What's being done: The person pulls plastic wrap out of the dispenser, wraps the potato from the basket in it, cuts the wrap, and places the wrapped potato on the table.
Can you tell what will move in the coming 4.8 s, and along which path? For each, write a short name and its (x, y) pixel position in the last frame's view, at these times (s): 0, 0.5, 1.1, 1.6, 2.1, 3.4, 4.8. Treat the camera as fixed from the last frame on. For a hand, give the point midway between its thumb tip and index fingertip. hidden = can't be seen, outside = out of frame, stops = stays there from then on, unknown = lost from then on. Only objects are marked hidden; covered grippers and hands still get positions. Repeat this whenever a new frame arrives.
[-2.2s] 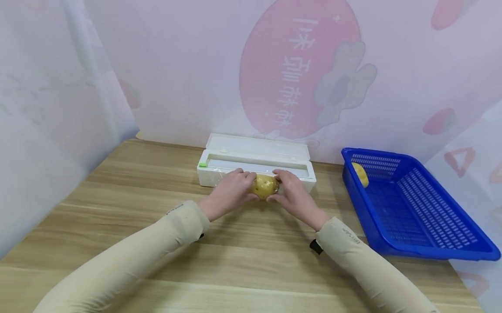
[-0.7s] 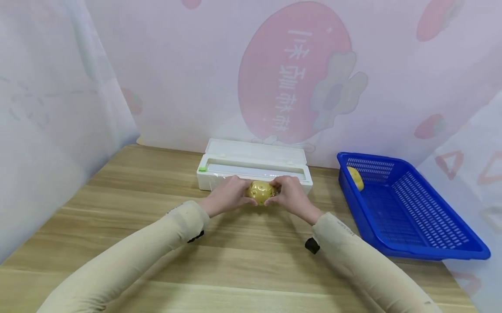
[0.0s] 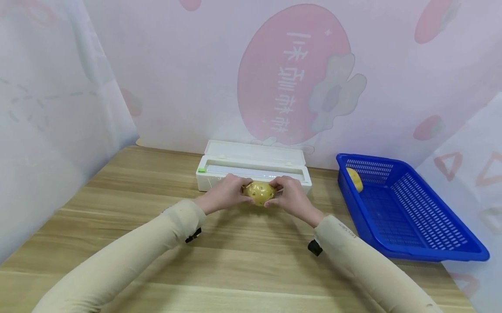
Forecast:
clear plastic wrap sheet: (259, 188) (258, 190) (257, 191) (256, 192) (237, 196) stops
left hand: (246, 197) (243, 198) (243, 195) (239, 193) (209, 167) (205, 175) (205, 176)
right hand: (257, 196) (258, 196) (258, 197) (258, 190) (245, 177) (195, 171) (205, 173)

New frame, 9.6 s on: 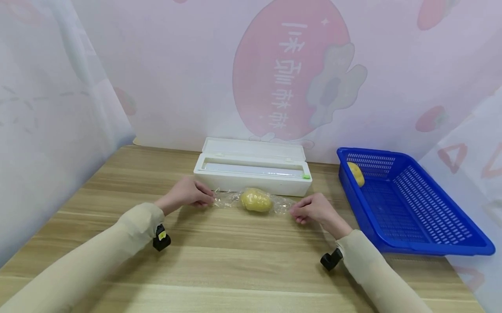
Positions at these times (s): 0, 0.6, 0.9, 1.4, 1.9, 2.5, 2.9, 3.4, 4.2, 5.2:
clear plastic wrap sheet: (255, 201) (255, 202) (255, 202) (255, 200) (258, 201) (259, 202) (264, 206) (264, 211) (263, 215) (262, 216)
left hand: (205, 199) (205, 201) (205, 201) (208, 184) (243, 188) (244, 195) (243, 194) (244, 195) (246, 196) (242, 195)
right hand: (281, 212) (282, 209) (282, 210) (289, 200) (265, 189) (259, 197) (258, 197) (253, 197) (253, 196) (255, 202)

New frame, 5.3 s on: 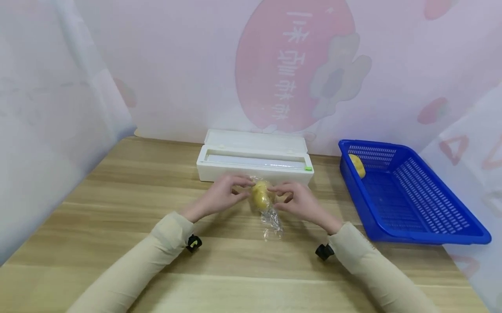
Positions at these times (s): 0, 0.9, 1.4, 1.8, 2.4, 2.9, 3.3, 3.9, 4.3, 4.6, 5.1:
clear plastic wrap sheet: (266, 210) (268, 214) (265, 210) (262, 207) (267, 198) (265, 205) stops
left hand: (244, 190) (257, 212) (255, 205) (253, 203) (258, 207) (255, 196) (255, 202) (250, 199) stops
right hand: (261, 198) (268, 206) (267, 209) (259, 213) (262, 195) (259, 199) (257, 194) (252, 203) (253, 202) (254, 201) (255, 197)

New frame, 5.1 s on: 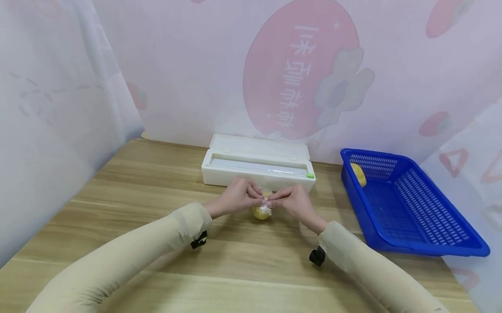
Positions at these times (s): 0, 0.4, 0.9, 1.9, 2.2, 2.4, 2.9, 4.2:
left hand: (255, 201) (253, 197) (253, 199) (239, 190) (239, 192) (244, 195) (248, 196) (250, 211)

